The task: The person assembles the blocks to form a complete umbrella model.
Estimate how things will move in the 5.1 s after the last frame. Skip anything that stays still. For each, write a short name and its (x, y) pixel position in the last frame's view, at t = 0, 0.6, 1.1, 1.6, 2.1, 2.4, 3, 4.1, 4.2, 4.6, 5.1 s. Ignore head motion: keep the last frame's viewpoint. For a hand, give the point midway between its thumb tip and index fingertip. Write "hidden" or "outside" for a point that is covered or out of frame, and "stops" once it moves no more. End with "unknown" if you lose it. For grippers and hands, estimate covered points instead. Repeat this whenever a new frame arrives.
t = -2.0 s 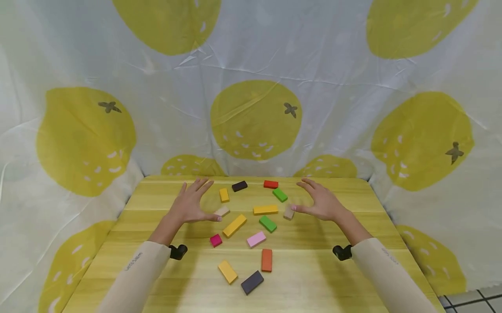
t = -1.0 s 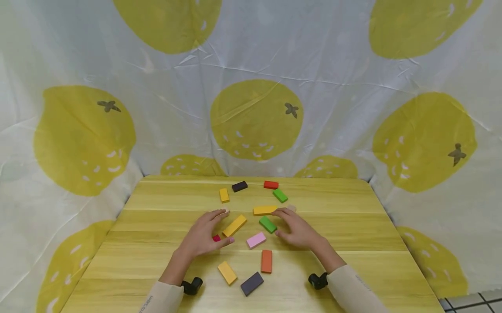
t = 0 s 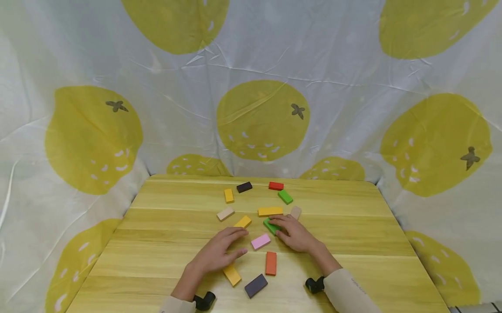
left hand: (242, 243) (251, 246) (253, 249) (253, 250) (255, 249) (254, 252) (257, 248) (259, 237) stops

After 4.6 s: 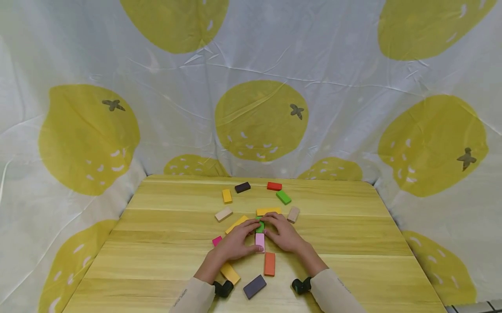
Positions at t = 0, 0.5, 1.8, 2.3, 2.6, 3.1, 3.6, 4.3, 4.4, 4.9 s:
right hand: (256, 226) (257, 226) (264, 255) (264, 269) (263, 269) (264, 266) (256, 268) stops

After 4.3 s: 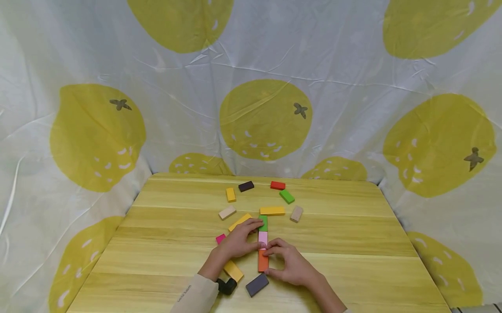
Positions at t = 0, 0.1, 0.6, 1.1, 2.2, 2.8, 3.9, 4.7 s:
left hand: (260, 235) (260, 235) (260, 235) (260, 237) (261, 244) stops
right hand: (257, 266) (258, 265) (257, 265) (260, 260) (273, 219) (265, 209) (265, 213) (265, 215)

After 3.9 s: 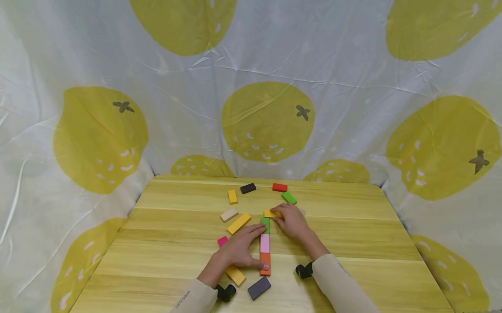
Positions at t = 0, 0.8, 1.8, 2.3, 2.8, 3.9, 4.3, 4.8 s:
left hand: (262, 247) (263, 247) (263, 247) (262, 247) (262, 248) (236, 224) (235, 223) (239, 221)
right hand: (267, 215) (267, 217) (263, 235) stops

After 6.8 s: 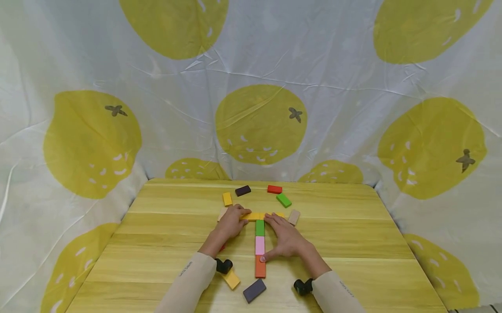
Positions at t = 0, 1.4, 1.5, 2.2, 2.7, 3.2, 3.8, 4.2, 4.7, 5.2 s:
left hand: (245, 217) (255, 236) (256, 239) unknown

